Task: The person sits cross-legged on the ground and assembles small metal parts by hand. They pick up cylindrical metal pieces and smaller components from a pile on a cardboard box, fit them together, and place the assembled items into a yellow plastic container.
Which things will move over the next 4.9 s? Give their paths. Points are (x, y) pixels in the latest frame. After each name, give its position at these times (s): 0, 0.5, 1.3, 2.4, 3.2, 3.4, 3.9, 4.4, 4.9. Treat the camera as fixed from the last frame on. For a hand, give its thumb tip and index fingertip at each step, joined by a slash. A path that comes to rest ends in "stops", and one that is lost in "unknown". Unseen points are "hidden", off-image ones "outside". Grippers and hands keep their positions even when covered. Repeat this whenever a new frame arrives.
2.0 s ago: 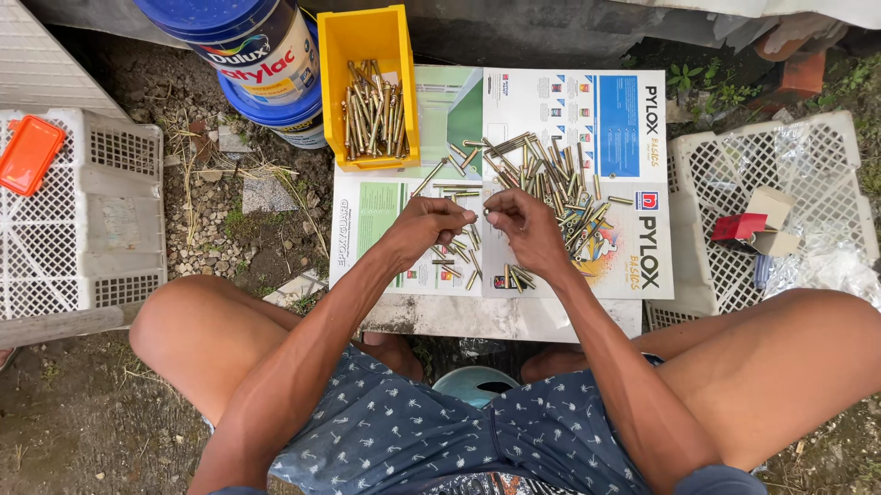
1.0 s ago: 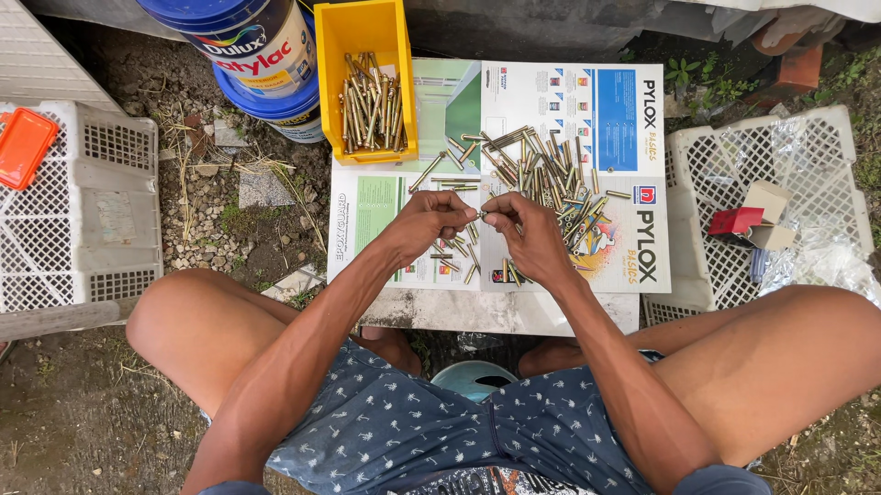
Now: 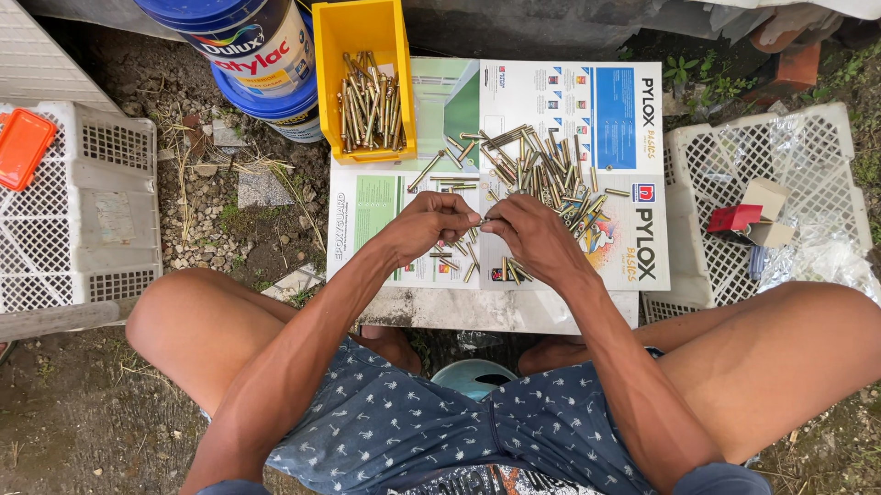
long brass-colored anchor bolt: (476, 223) (475, 223) (476, 226) (472, 223) (472, 201) (474, 196) (489, 198) (488, 204) (494, 209)
left hand: (478, 221)/(476, 225) (480, 218)/(478, 224) (481, 222)/(479, 230) (480, 217)/(476, 229) (475, 198)/(478, 200) (478, 192)/(479, 196) (494, 192)/(494, 198) (498, 197)/(498, 203) (503, 202)/(504, 210)
right hand: (486, 223)/(489, 223) (486, 220)/(490, 230) (486, 226)/(490, 226) (483, 225)/(487, 218) (503, 227)/(503, 217) (540, 213)/(542, 212) (570, 201)/(573, 195) (572, 221)/(568, 212) (571, 222)/(570, 213)

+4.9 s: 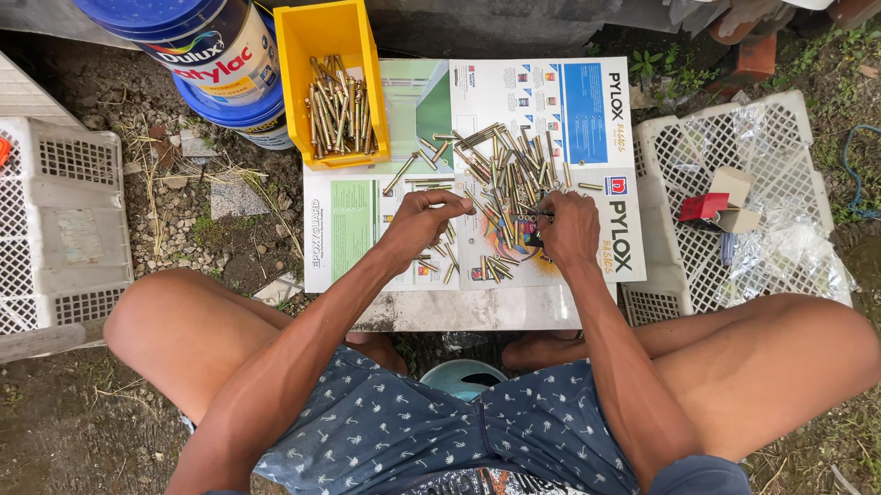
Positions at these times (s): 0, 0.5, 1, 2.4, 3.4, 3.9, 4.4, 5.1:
left hand: (474, 202)/(475, 210) (480, 204)/(480, 214) (480, 215)/(480, 221) (480, 222)/(474, 238) (459, 197)/(464, 210) (441, 173)/(453, 178) stops
right hand: (545, 219)/(544, 209) (527, 223)/(532, 218) (489, 225)/(489, 211) (486, 223)/(487, 241) (501, 211)/(504, 246) (484, 221)/(495, 226) (464, 238)/(484, 218) (484, 215)/(467, 241)

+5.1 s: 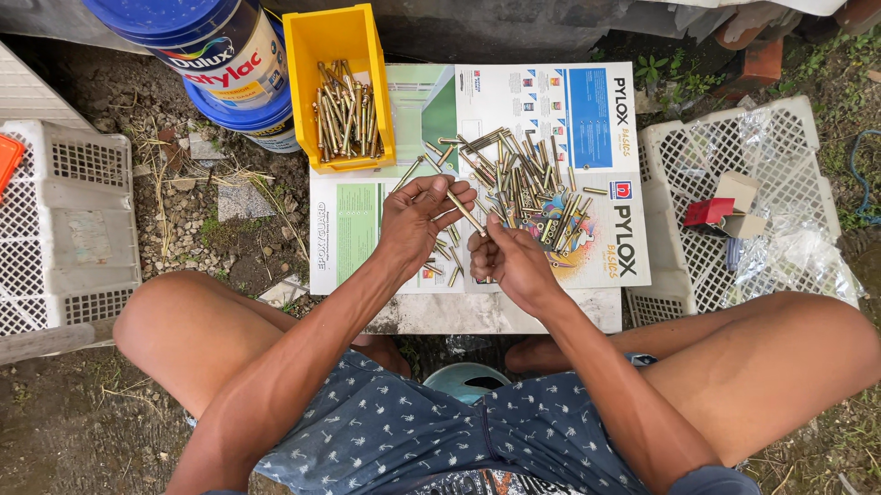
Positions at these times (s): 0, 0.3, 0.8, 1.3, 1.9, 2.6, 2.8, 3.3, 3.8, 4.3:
long brass-colored anchor bolt: (465, 212) (468, 208) (464, 206) (463, 204) (462, 210) (465, 210) (464, 211) (463, 212) (359, 168) hidden
left hand: (445, 179)/(452, 178) (442, 179)/(450, 177) (443, 179)/(450, 177) (445, 176)/(457, 169) (443, 182)/(458, 176) (446, 185)/(462, 188) (448, 186)/(461, 190) (448, 186)/(463, 188) (355, 148)/(362, 143) (350, 136)/(360, 129)
right hand: (489, 217)/(471, 244) (479, 227)/(483, 243) (485, 221)/(481, 248) (483, 221)/(478, 248) (483, 226)/(479, 247) (482, 224)/(474, 243) (484, 222)/(472, 245) (481, 221)/(468, 241) (491, 226)/(487, 227) (511, 228)/(509, 226)

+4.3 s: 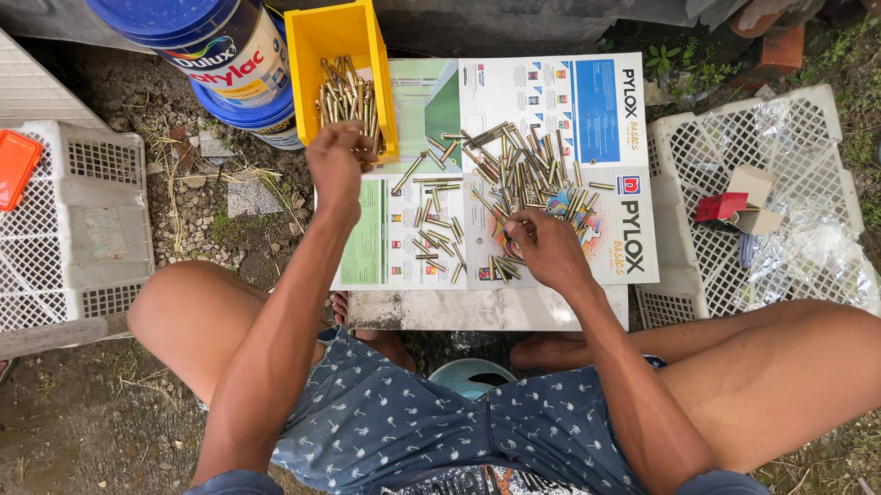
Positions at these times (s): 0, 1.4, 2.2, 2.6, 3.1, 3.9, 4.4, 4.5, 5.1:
long brass-colored anchor bolt: hidden hidden (423, 184) (423, 194) (429, 189) (445, 192) (462, 197) (469, 200) (483, 216)
short metal sleeve: hidden hidden hidden hidden hidden hidden (536, 217) (544, 214) (526, 201)
left hand: (351, 133)/(360, 127) (430, 195)/(430, 190) (413, 201)/(415, 196) (413, 212)/(416, 208) (414, 208)/(420, 208) (428, 209)/(433, 209) (443, 213)/(448, 211) (450, 217)/(454, 213) (466, 231)/(472, 229)
right hand: (513, 225)/(511, 222) (515, 213)/(512, 209) (462, 219)/(458, 210) (477, 220)/(465, 208) (456, 275)/(468, 254) (549, 214)/(550, 208) (544, 224)/(546, 214) (543, 217)/(540, 206) (530, 200)/(526, 187)

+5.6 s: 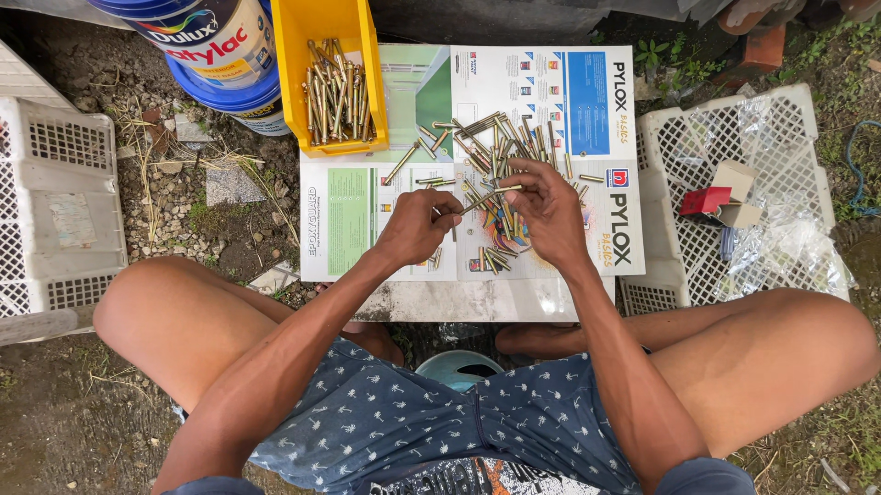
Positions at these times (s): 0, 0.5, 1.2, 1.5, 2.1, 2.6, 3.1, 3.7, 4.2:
long brass-colored anchor bolt: (475, 205) (476, 213) (479, 214) (462, 200) (448, 198) (456, 201) (467, 205) (460, 217) (450, 192)
short metal sleeve: hidden hidden hidden hidden (437, 257) (505, 180) (486, 197) (464, 217) (444, 211)
left hand: (453, 217)/(459, 214) (450, 220)/(457, 219) (454, 223)/(462, 221) (443, 212)/(448, 210) (426, 213)/(431, 210) (434, 213)/(441, 210) (446, 215)/(453, 211) (464, 220)/(475, 203) (455, 198)/(458, 201)
right hand: (505, 194)/(508, 160) (502, 201)/(498, 180) (503, 201)/(505, 194) (525, 209)/(524, 198) (439, 270)/(439, 246) (508, 183)/(518, 175) (500, 191)/(510, 183) (467, 222)/(496, 179) (480, 247)/(489, 245)

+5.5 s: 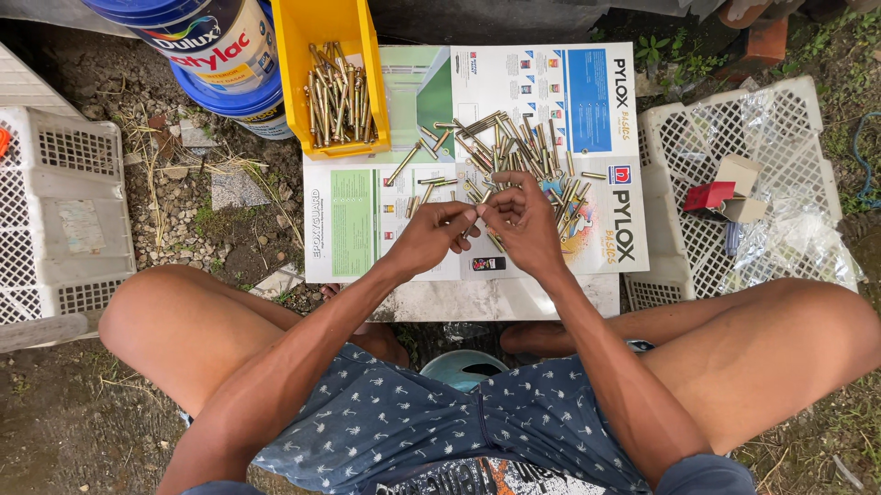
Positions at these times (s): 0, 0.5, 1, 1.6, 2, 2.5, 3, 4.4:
long brass-colored anchor bolt: (460, 220) (440, 214) (418, 192) (421, 204) (426, 204) (432, 210) stops
short metal sleeve: hidden (438, 218) (413, 198) (415, 208) (419, 209) (425, 214) hidden (423, 219)
left hand: (472, 212)/(483, 211) (451, 186)/(467, 188) (432, 174)/(440, 178) (432, 187)/(434, 194) (436, 186)/(439, 197) (443, 198)/(444, 205) stops
right hand: (482, 207)/(495, 178) (493, 202)/(492, 194) (474, 217)/(470, 209) (469, 192)/(469, 188) (469, 203)/(475, 208) (456, 195)/(452, 192) (456, 202)/(448, 197) (456, 204)/(451, 194)

